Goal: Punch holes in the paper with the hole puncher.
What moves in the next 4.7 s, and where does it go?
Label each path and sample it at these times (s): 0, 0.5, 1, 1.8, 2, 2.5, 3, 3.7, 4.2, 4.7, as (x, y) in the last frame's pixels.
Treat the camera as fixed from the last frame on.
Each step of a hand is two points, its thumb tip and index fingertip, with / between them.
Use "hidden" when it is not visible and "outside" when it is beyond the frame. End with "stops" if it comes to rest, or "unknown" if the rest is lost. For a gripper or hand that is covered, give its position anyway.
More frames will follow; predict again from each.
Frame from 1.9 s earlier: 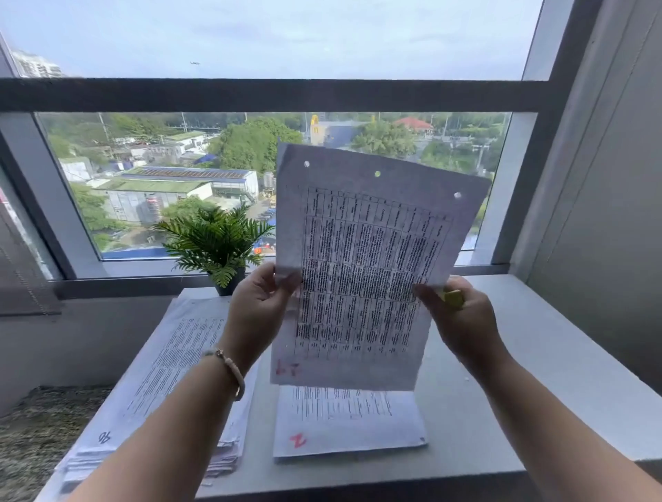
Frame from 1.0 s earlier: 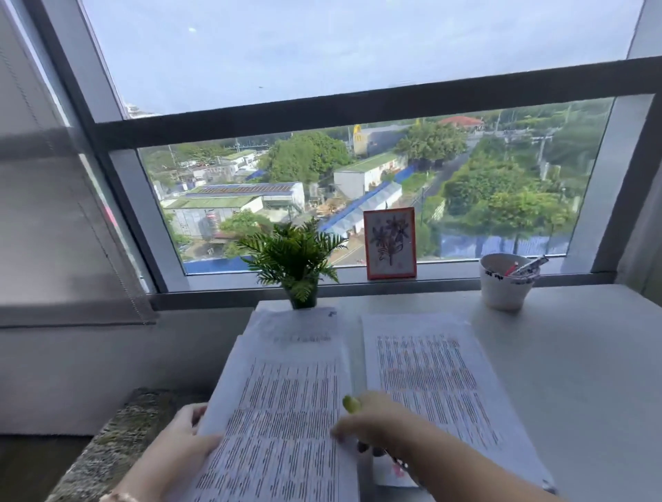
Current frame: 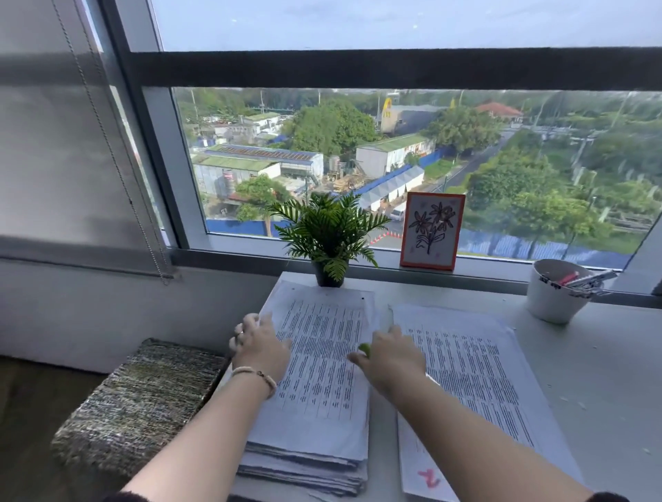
printed sheets marked with red 29: (316, 362) (298, 353) stops
printed sheets marked with red 2: (465, 381) (455, 386) (459, 391) (462, 390) (463, 391) (462, 389) (476, 420) (466, 405) (471, 398) (479, 365)
green-handled metal hole puncher: (366, 351) (513, 391) (540, 415) (540, 416) (538, 413) (507, 404) (474, 356) (430, 328) (472, 332) (612, 403)
left hand: (291, 335)/(269, 312) (419, 390)/(402, 390) (419, 395)/(408, 398) (422, 379)/(407, 377) (422, 390)/(415, 371) (426, 407)/(419, 378) (428, 405)/(418, 381) (426, 401)/(399, 362) (419, 372)/(418, 374) (430, 368)/(423, 361)
right hand: (348, 351)/(374, 342) (495, 399)/(518, 392) (518, 417)/(553, 408) (519, 417)/(555, 410) (517, 417)/(550, 409) (487, 425)/(496, 402) (454, 396)/(408, 345) (419, 377)/(394, 357) (440, 381)/(428, 336) (541, 367)/(540, 365)

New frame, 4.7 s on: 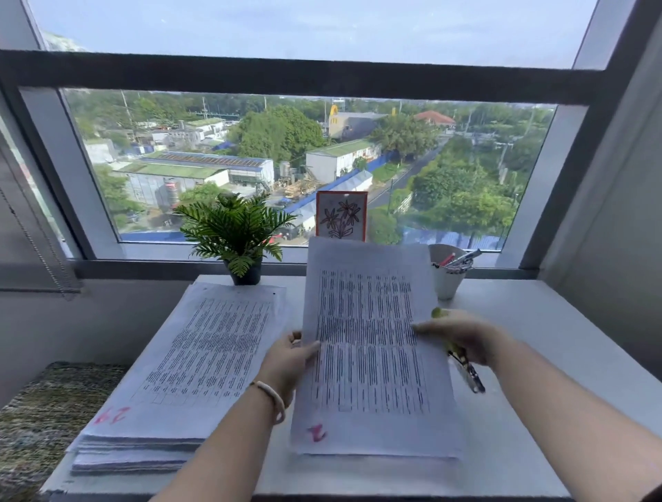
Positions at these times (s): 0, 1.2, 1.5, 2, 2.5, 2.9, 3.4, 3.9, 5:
printed sheets marked with red 2: (370, 340) (410, 389) (439, 410) (478, 432) (477, 438) (479, 439) (479, 441) (480, 445) (490, 457)
green-handled metal hole puncher: (458, 354) (517, 396) (548, 417) (465, 289) (435, 291) (439, 294) (442, 301) (439, 312) (434, 316)
left hand: (320, 346)/(317, 340) (355, 314)/(354, 321) (389, 325)/(388, 335) (416, 348)/(417, 350) (425, 356)/(420, 340) (425, 356)/(423, 338) (431, 326)/(424, 328) (429, 335)/(421, 338) (433, 350)/(429, 346)
right hand: (404, 331)/(414, 332) (459, 366)/(456, 364) (491, 395)/(494, 395) (463, 249)/(456, 259) (433, 253)/(430, 259) (433, 255)/(431, 263) (424, 258)/(435, 266) (417, 266)/(430, 279) (422, 274)/(420, 283)

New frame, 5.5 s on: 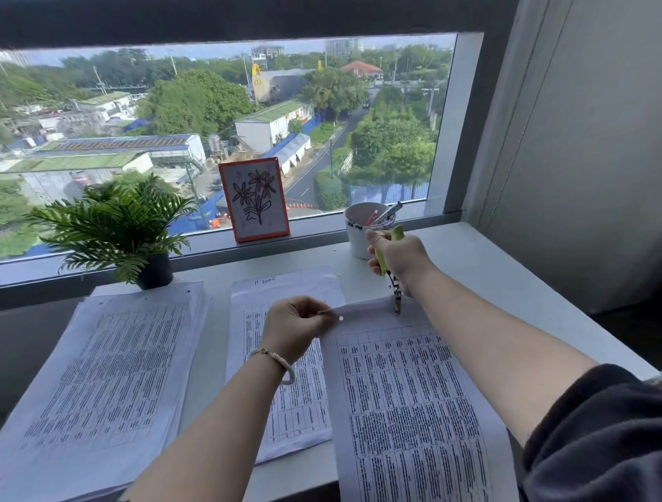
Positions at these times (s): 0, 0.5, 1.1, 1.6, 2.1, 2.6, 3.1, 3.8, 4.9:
printed sheets marked with red 2: (409, 409) (411, 410) (409, 418) (407, 420) (397, 417) (385, 420) (389, 421) (391, 415) (387, 387)
green-handled metal hole puncher: (390, 271) (390, 278) (392, 285) (386, 287) (413, 279) (421, 282) (425, 288) (416, 280) (480, 317)
left hand: (335, 320)/(334, 315) (377, 313)/(366, 310) (385, 315)/(369, 325) (390, 317)/(368, 329) (381, 324)/(366, 325) (372, 325)/(358, 327) (411, 320)/(397, 324) (408, 314)/(399, 312) (382, 267)/(368, 273)
right hand: (367, 231)/(371, 240) (365, 234)/(373, 246) (372, 236)/(383, 245) (365, 247)/(366, 260) (392, 235)/(394, 250) (396, 239)/(406, 247) (397, 241)/(412, 252) (399, 239)/(396, 250) (413, 309)/(432, 315)

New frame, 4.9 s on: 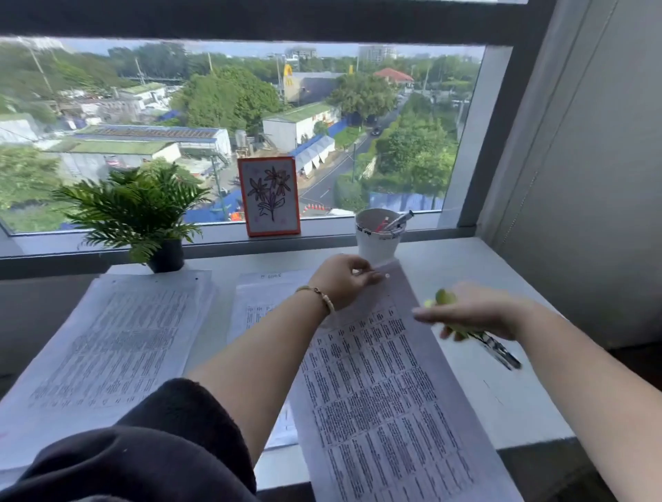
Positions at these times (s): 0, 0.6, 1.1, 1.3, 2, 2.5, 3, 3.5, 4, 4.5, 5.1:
printed sheets marked with red 2: (378, 393) (350, 317) (130, 370) (97, 374) (114, 367) (102, 364) stops
printed sheets with black handwritten heading: (259, 311) (259, 311) (259, 311) (259, 311) (259, 311) (259, 311) (276, 355) (280, 345) (283, 348) (280, 335) (329, 348)
green-handled metal hole puncher: (478, 333) (390, 252) (233, 353) (214, 358) (260, 321) (328, 339) (331, 338) (351, 330) (350, 332) (373, 331) (418, 308)
left hand: (384, 273)/(370, 277) (317, 309)/(318, 334) (84, 359)/(84, 360) (50, 356)/(32, 339) (137, 325)/(137, 305) (240, 352)/(225, 352) (246, 339)/(235, 353) (249, 334)/(240, 343) (246, 336)/(247, 328) (246, 330)/(234, 329) (263, 313)/(272, 323)
right hand: (410, 318)/(429, 326) (368, 288)/(344, 286) (185, 322)/(196, 333) (171, 339)/(183, 338) (239, 330)/(266, 328) (300, 359)/(337, 338) (306, 351)/(342, 335) (338, 344)/(353, 332) (337, 342)/(356, 329) (343, 322)/(360, 330) (391, 326)/(389, 347)

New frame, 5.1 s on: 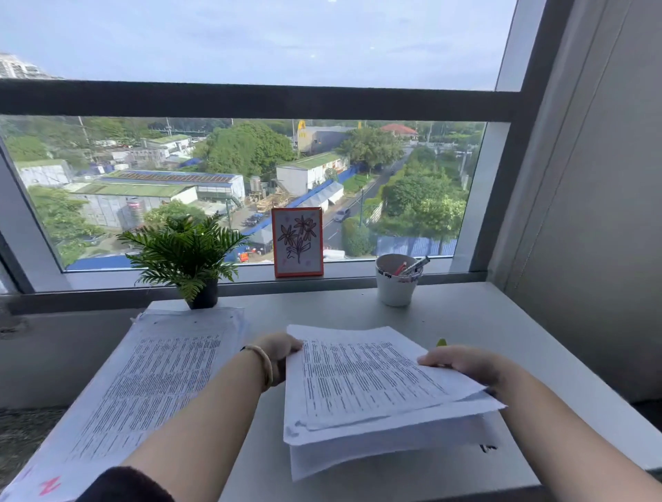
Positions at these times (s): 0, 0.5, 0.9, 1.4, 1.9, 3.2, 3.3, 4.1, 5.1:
printed sheets with black handwritten heading: (367, 378) (374, 278) (369, 280) (395, 414) (409, 438) (402, 447) (402, 448) (402, 452) (406, 467)
green-handled metal hole puncher: (443, 346) (449, 313) (441, 315) (513, 435) (360, 300) (363, 295) (362, 298) (365, 304) (368, 309)
left hand: (297, 348)/(306, 357) (315, 245)/(318, 253) (313, 243)/(318, 250) (319, 337)/(325, 346) (337, 350)/(339, 364) (345, 349)/(346, 364) (345, 349)/(347, 363) (341, 350)/(342, 365) (349, 349)/(350, 352)
right hand: (418, 362)/(416, 383) (424, 307)/(421, 323) (413, 311)/(421, 324) (448, 419)/(469, 424) (357, 308)/(348, 299) (363, 256)/(360, 266) (359, 257)/(357, 268) (358, 265)/(369, 266) (361, 268)/(361, 274)

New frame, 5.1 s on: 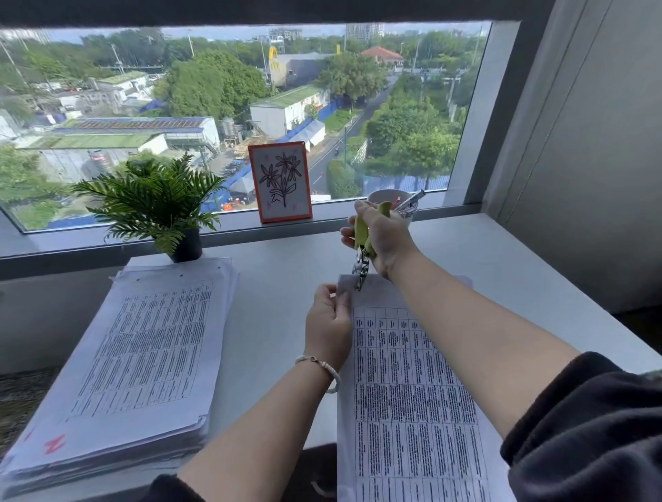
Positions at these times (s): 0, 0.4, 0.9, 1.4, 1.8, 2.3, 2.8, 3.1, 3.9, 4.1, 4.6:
printed sheets with black handwritten heading: (411, 398) (416, 408) (429, 419) (425, 420) (414, 420) (413, 419) (413, 426) (422, 427) (417, 418) (405, 419) (394, 421)
green-handled metal hole puncher: (363, 248) (361, 260) (372, 274) (369, 277) (389, 271) (402, 270) (405, 276) (410, 281) (405, 281) (421, 275) (436, 278)
left hand: (346, 291)/(347, 294) (349, 303)/(348, 307) (359, 310)/(357, 318) (360, 310)/(357, 320) (347, 311)/(343, 318) (338, 311)/(333, 318) (393, 310)/(381, 314) (395, 314)/(382, 320) (397, 312)/(378, 323) (391, 315)/(375, 323) (381, 315)/(366, 319)
right hand: (354, 204)/(354, 211) (341, 215)/(349, 222) (351, 229)/(359, 239) (359, 232)/(356, 250) (378, 225)/(379, 239) (388, 227)/(388, 241) (386, 229)/(392, 243) (390, 234)/(397, 246) (386, 247)/(386, 252) (403, 234)/(402, 253) (416, 235)/(418, 245)

